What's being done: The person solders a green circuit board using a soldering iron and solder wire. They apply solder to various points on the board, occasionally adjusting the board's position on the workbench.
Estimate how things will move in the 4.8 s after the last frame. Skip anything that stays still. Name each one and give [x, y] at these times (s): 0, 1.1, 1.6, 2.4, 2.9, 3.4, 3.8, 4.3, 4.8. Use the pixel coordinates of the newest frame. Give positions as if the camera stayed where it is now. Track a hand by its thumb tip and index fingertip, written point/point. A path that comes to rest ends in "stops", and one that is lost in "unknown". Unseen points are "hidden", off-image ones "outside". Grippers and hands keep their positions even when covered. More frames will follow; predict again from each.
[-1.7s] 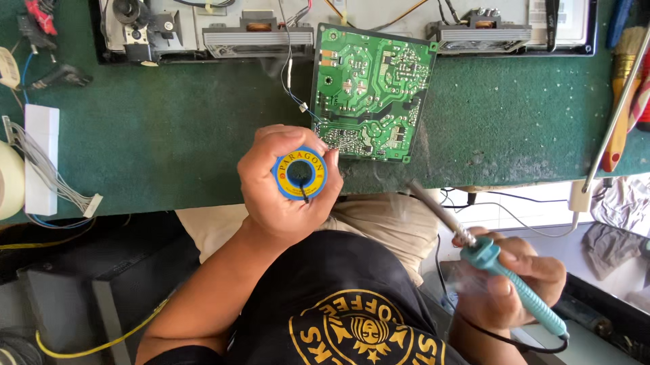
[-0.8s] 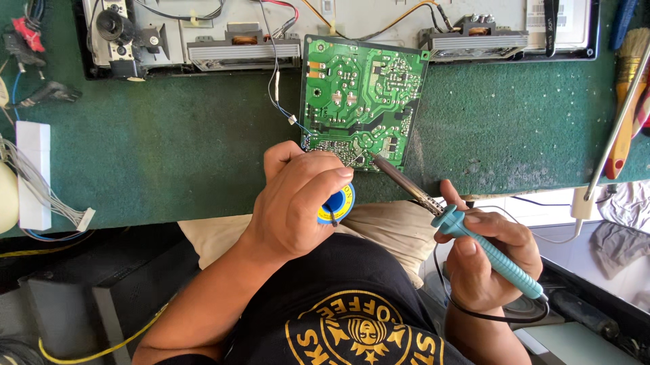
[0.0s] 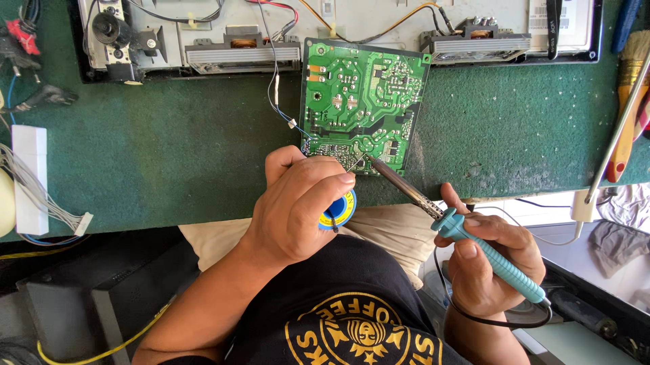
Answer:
soldering iron with teal handle: [451, 225] [462, 223] [453, 222] [448, 221] [449, 221] [478, 249] [419, 290] [460, 306] [452, 287]
blue and yellow solder wire spool: [334, 206] [330, 206] [340, 201] [344, 200] [328, 202] [310, 195] [253, 194] [355, 317] [353, 288]
left hand: [339, 196]/[346, 181] [336, 188]/[341, 179] [357, 178]/[348, 180] [352, 182]/[352, 179] [353, 178]/[333, 184] [343, 180]/[312, 175] [295, 173]/[240, 172] [383, 331]/[383, 306] [369, 311]/[369, 260]
right hand: [470, 241]/[472, 233] [480, 242]/[482, 233] [471, 241]/[473, 230] [469, 240]/[470, 229] [468, 240]/[472, 229] [500, 274]/[501, 260] [417, 303]/[419, 272] [409, 341]/[452, 342] [438, 319]/[425, 303]

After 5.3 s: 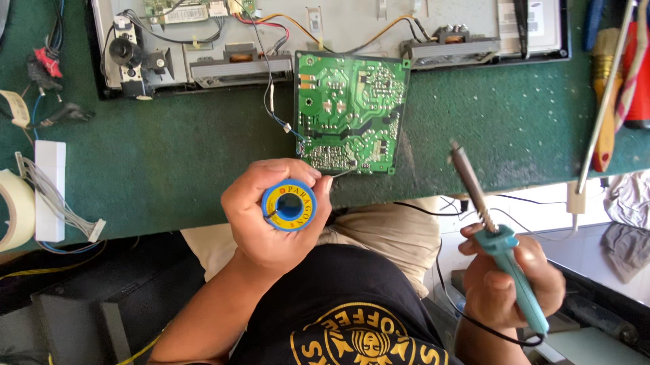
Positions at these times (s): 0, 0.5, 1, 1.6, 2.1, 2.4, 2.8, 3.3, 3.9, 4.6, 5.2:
soldering iron with teal handle: [497, 242] [458, 212] [444, 203] [442, 198] [448, 187] [450, 186] [449, 186] [449, 185] [464, 191] [455, 199] [453, 197]
blue and yellow solder wire spool: [289, 205] [298, 195] [300, 194] [303, 195] [305, 194] [308, 193] [309, 193] [310, 195] [299, 198] [329, 194] [330, 193]
left hand: [329, 187]/[285, 172] [331, 173]/[294, 164] [333, 174]/[299, 163] [334, 175]/[302, 165] [336, 173]/[306, 165] [336, 171]/[309, 164] [336, 171]/[311, 164] [338, 174]/[314, 165] [330, 175]/[295, 168] [351, 180]/[331, 171] [351, 180]/[332, 169]
right hand: [499, 280]/[525, 254] [474, 231]/[482, 221] [458, 219]/[464, 211] [460, 211]/[463, 203] [466, 199]/[471, 191] [467, 198]/[472, 190] [468, 199]/[473, 191] [467, 199]/[472, 190] [483, 206]/[487, 191] [474, 214]/[479, 204] [471, 212]/[474, 204]

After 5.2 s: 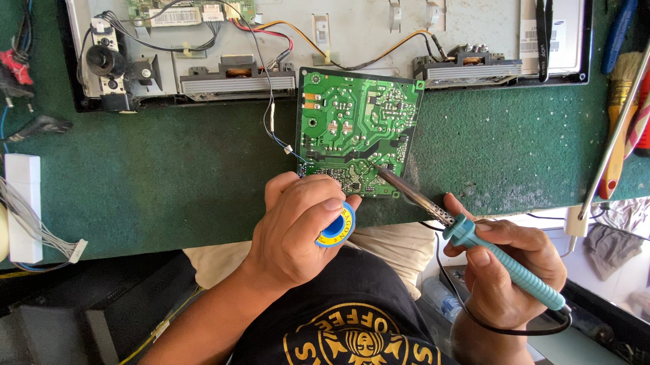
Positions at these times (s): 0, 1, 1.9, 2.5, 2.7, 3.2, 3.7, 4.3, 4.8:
soldering iron with teal handle: [461, 231] [461, 230] [456, 232] [455, 231] [455, 231] [477, 241] [448, 321] [452, 336] [511, 300]
blue and yellow solder wire spool: [332, 224] [328, 224] [330, 220] [333, 218] [330, 219] [318, 221] [247, 237] [357, 352] [305, 271]
left hand: [354, 206]/[337, 204] [354, 201]/[332, 205] [352, 200]/[337, 197] [353, 197]/[339, 193] [355, 199]/[335, 200] [348, 203]/[317, 203] [299, 207]/[224, 210] [396, 363]/[380, 326] [346, 261]/[300, 234]
right hand: [480, 251]/[482, 240] [482, 248]/[485, 240] [475, 248]/[479, 238] [475, 249]/[477, 236] [474, 247]/[478, 236] [497, 260]/[499, 247] [453, 343]/[462, 332] [411, 348]/outside [483, 311]/[513, 322]

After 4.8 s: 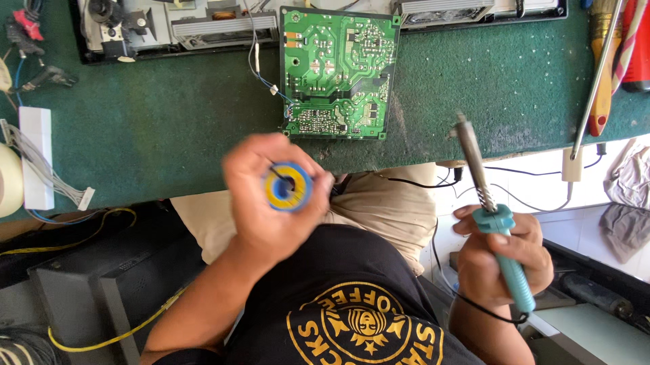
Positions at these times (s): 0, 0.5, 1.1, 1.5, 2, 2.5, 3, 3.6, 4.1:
soldering iron with teal handle: [494, 221] [457, 186] [439, 172] [436, 170] [444, 170] [441, 177] [438, 176] [446, 175] [442, 181]
blue and yellow solder wire spool: [287, 188] [296, 157] [313, 166] [313, 165] [310, 164] [313, 167] [315, 168] [311, 164] [316, 170]
left hand: [327, 182]/[279, 146] [328, 142]/[297, 121] [338, 146]/[318, 132] [338, 145]/[319, 133] [337, 142]/[312, 131] [338, 147]/[319, 133] [339, 148]/[323, 137] [337, 145]/[309, 135] [340, 148]/[324, 139]
right hand: [468, 237]/[495, 240] [473, 203]/[481, 192] [454, 187]/[460, 180] [453, 186]/[458, 178] [459, 184]/[465, 179] [460, 190]/[461, 184] [456, 190]/[459, 183] [462, 190]/[466, 184] [461, 193]/[464, 188]

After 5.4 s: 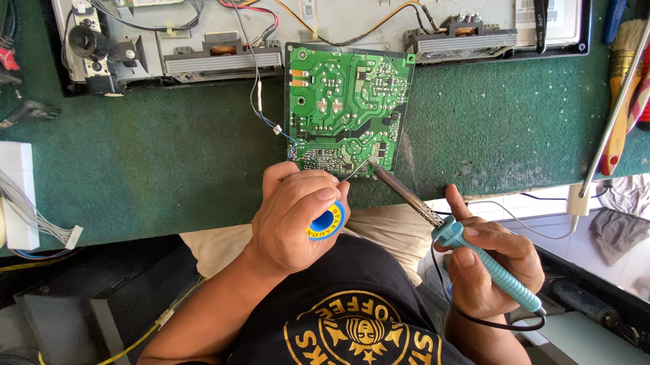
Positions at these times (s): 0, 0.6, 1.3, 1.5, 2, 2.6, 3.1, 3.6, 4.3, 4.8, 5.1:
soldering iron with teal handle: [449, 233] [448, 233] [448, 234] [449, 233] [470, 275] [473, 269] [448, 229] [445, 223] [452, 217] [478, 226] [483, 238]
blue and yellow solder wire spool: [323, 219] [324, 218] [328, 217] [325, 219] [306, 217] [308, 213] [315, 214] [317, 213] [320, 211] [311, 213] [317, 217]
left hand: [346, 189]/[333, 192] [345, 188]/[333, 191] [347, 190]/[338, 189] [348, 191]/[338, 190] [335, 189]/[304, 186] [337, 191]/[319, 192] [340, 189]/[320, 182] [341, 189]/[323, 184] [342, 186]/[327, 180] [338, 187]/[312, 182] [342, 189]/[321, 189]
right hand: [468, 247]/[470, 241] [469, 249]/[471, 241] [468, 249]/[470, 242] [468, 248]/[470, 242] [490, 299]/[497, 286] [491, 293]/[502, 278] [469, 247]/[473, 236] [466, 240]/[471, 227] [473, 232]/[475, 219] [503, 239]/[502, 230] [507, 256]/[508, 244]

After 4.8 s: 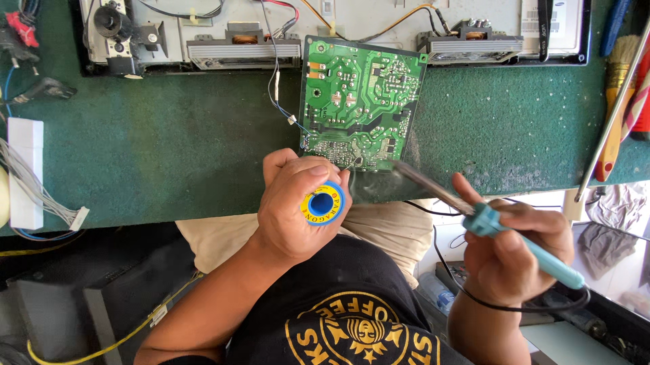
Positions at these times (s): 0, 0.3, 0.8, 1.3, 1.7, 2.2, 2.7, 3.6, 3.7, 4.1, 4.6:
soldering iron with teal handle: [483, 221] [487, 234] [477, 232] [472, 224] [467, 222] [467, 221] [467, 221] [460, 216] stops
blue and yellow solder wire spool: [322, 203] [328, 206] [333, 209] [349, 209] [349, 208] [351, 206] [342, 206] [339, 204] [339, 204] [343, 204] [345, 203]
left hand: [348, 179]/[327, 170] [352, 181]/[335, 177] [357, 186]/[343, 176] [368, 185]/[363, 182] [360, 193]/[366, 183] [360, 188]/[367, 180] [365, 180]/[353, 175] [360, 181]/[349, 173] [360, 182]/[351, 174] [362, 185]/[355, 171] [362, 188]/[357, 172]
right hand: [508, 234]/[506, 225] [510, 251]/[510, 240] [497, 246]/[501, 239] [494, 236]/[494, 229] [487, 234]/[489, 228] [487, 235]/[489, 227] [486, 234]/[488, 227] [480, 229]/[483, 221] stops

